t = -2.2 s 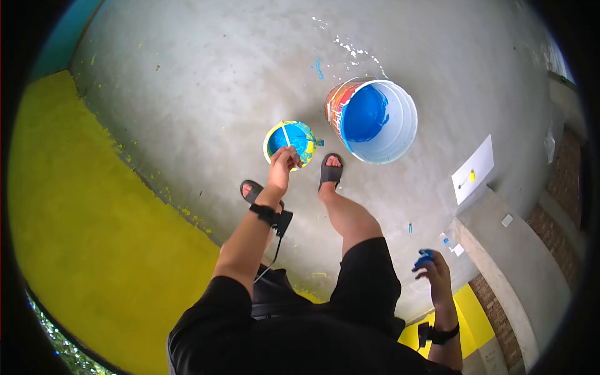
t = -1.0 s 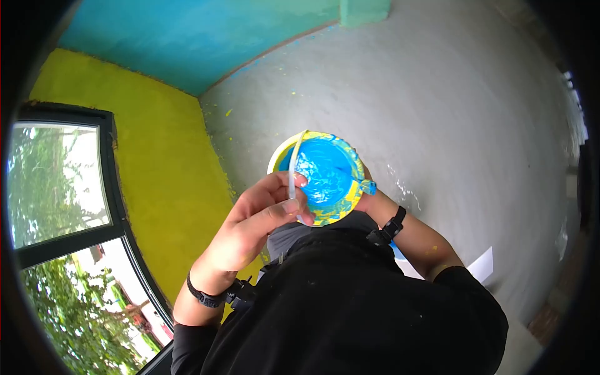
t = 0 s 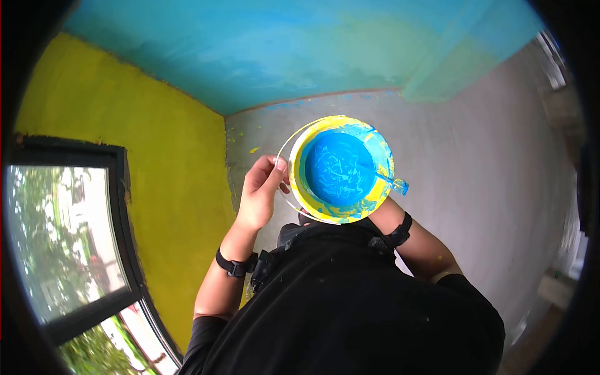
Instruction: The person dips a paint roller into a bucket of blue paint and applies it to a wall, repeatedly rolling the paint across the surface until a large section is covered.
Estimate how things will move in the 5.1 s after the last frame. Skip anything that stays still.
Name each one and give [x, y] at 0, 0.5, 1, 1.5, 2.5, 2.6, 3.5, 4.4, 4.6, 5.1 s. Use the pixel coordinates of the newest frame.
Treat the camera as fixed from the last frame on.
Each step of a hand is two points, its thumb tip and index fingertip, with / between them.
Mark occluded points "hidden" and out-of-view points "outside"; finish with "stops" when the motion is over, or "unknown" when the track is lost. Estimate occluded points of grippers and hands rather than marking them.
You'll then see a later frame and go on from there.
small yellow-rimmed paint bucket: [341, 170] [341, 198] [345, 197] [343, 211] [334, 201] [334, 201] [333, 202] [331, 206] stops
blue paint roller: [386, 179] [383, 196] [391, 198] [387, 207] [351, 212] [356, 213] [369, 225] [368, 233] [369, 241] [352, 233]
left hand: [282, 162]/[288, 167] [286, 199]/[302, 198] [293, 202]/[301, 191] [300, 232]/[321, 216] [304, 219]/[306, 190] [305, 220]/[304, 191] [302, 226]/[286, 194] [295, 227]/[292, 198] [298, 232]/[281, 198] [301, 235]/[283, 193]

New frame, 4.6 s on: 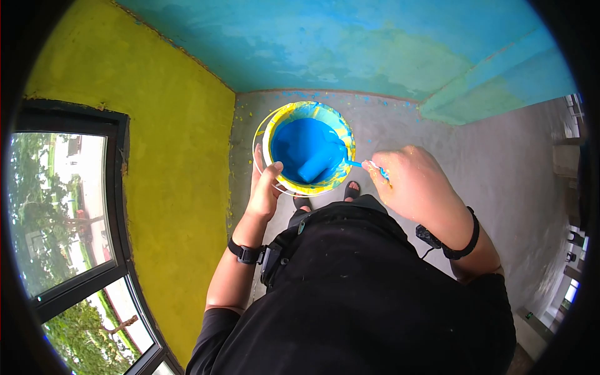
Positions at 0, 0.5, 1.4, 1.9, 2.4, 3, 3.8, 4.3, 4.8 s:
small yellow-rimmed paint bucket: [308, 149] [308, 149] [307, 150] [319, 150] [319, 152] [311, 134] [323, 118] [330, 116] [309, 63]
blue paint roller: [344, 159] [328, 157] [356, 155] [361, 164] [358, 165] [339, 157] [336, 123] [345, 115] [336, 72]
left hand: [278, 166]/[262, 146] [280, 166]/[266, 136] [268, 169]/[279, 148] [283, 158]/[276, 138] [269, 151]/[264, 158] [287, 127]/[305, 135] [301, 87]/[317, 104] [310, 84]/[322, 101] [296, 20]/[310, 44]
right hand: [371, 167]/[382, 175] [346, 166]/[358, 170] [383, 120]/[354, 131] [362, 139]/[333, 146] [340, 137]/[315, 144] [349, 116]/[339, 137] [335, 123]/[341, 128] [347, 118]/[354, 121] [357, 86]/[363, 87]

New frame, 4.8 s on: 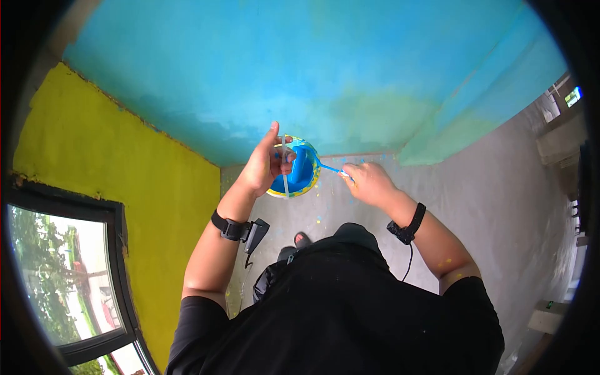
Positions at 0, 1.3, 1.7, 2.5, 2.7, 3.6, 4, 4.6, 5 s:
small yellow-rimmed paint bucket: [292, 168] [277, 93] [260, 109] [256, 105] [254, 106] [270, 103] [266, 107] [257, 113] [260, 105]
blue paint roller: [321, 164] [349, 43] [334, 45] [328, 20] [329, 24] [346, 17] [340, 37] [301, 21] [336, 29]
left hand: [274, 121]/[291, 142] [228, 56]/[257, 73] [213, 87]/[238, 99] [201, 88]/[228, 98] [195, 86]/[223, 96] [213, 85]/[239, 94] [215, 91]/[239, 100] [207, 102]/[232, 108] [209, 95]/[234, 102]
right hand: [343, 177]/[348, 176] [368, 65]/[370, 68] [336, 62]/[338, 72] [327, 32]/[326, 42] [328, 36]/[326, 44] [346, 30]/[347, 38] [344, 48]/[346, 58] [313, 26]/[318, 32] [349, 38]/[353, 42]

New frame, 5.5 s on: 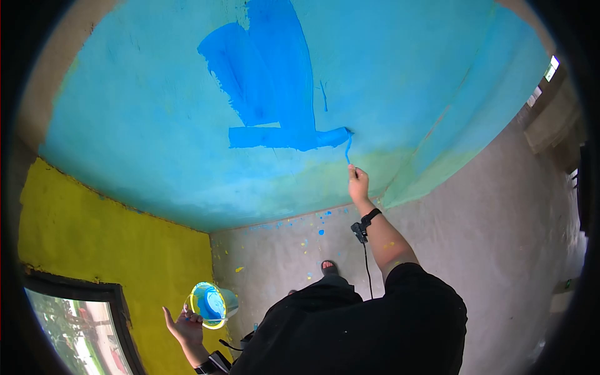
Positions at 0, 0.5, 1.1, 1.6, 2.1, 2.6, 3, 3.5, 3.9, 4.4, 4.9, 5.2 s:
small yellow-rimmed paint bucket: [212, 305] [208, 314] [200, 334] [200, 339] [205, 334] [210, 328] [210, 330] [202, 332] [203, 328] [201, 326] [203, 332] [204, 329]
blue paint roller: [349, 144] [340, 44] [336, 33] outside outside [320, 30] outside outside [257, 36] [256, 70] [255, 73] [251, 77]
left hand: [162, 307]/[185, 307] [163, 315]/[184, 315] [162, 333]/[181, 333] [164, 344]/[184, 342] unknown
right hand: [351, 163]/[354, 177] [338, 73]/[334, 95] [331, 58]/[329, 76] outside unknown

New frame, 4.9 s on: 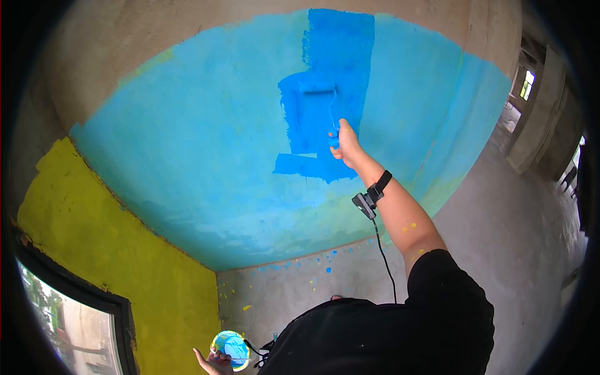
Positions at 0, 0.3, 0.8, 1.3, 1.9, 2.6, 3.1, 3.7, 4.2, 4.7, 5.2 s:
small yellow-rimmed paint bucket: [231, 351] [232, 348] [238, 345] [240, 345] [242, 351] [231, 353] [227, 351] [229, 348] [233, 355] [232, 367] [231, 369]
blue paint roller: [333, 101] [332, 102] [332, 102] [333, 100] [325, 64] [319, 78] [312, 43] [311, 82] [290, 33] [298, 131] [281, 34]
left hand: [192, 349]/[215, 347] [195, 349]/[218, 347] [199, 345]/[222, 348] [202, 347]/[226, 343] [203, 353]/[227, 353] [195, 357]/[217, 355] [192, 357]/[215, 350] [197, 354]/[219, 349] [198, 360]/[221, 355] [195, 370]/[218, 367] outside/[219, 370]
right hand: [337, 120]/[331, 133] [335, 121]/[330, 134] [337, 125]/[331, 134] [337, 122]/[337, 132] [325, 82]/[320, 99] [319, 95]/[317, 112] [314, 58]/[312, 78] [311, 100]/[309, 120] [288, 55]/[283, 74] [295, 146]/[294, 163] [277, 53]/[275, 74]

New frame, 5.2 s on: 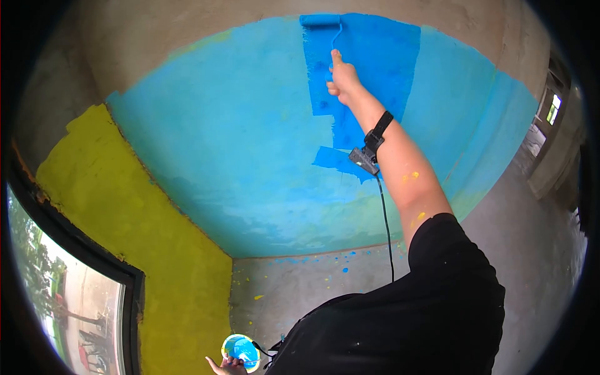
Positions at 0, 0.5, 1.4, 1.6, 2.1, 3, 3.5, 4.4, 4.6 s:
small yellow-rimmed paint bucket: [241, 353] [242, 353] [237, 346] [234, 345] [236, 350] [235, 353] [238, 354] [257, 348] [259, 346]
blue paint roller: [337, 34] [335, 105] [327, 79] [320, 36] [322, 94] [327, 154] [313, 83] [316, 110] [327, 132]
left hand: [205, 358]/[228, 353] [207, 357]/[231, 350] [202, 352]/[227, 344] [200, 352]/[224, 343] [199, 354]/[224, 346] [197, 357]/[224, 350] [200, 360]/[226, 352] [213, 356]/[238, 354] [215, 354]/[241, 351]
right hand: [333, 51]/[328, 69] [332, 119]/[327, 135] [324, 95]/[321, 112] [318, 55]/[313, 74] [318, 108]/[318, 124] [325, 153]/[325, 168] [310, 98]/[316, 119] [318, 122]/[320, 142] [327, 148]/[330, 166]

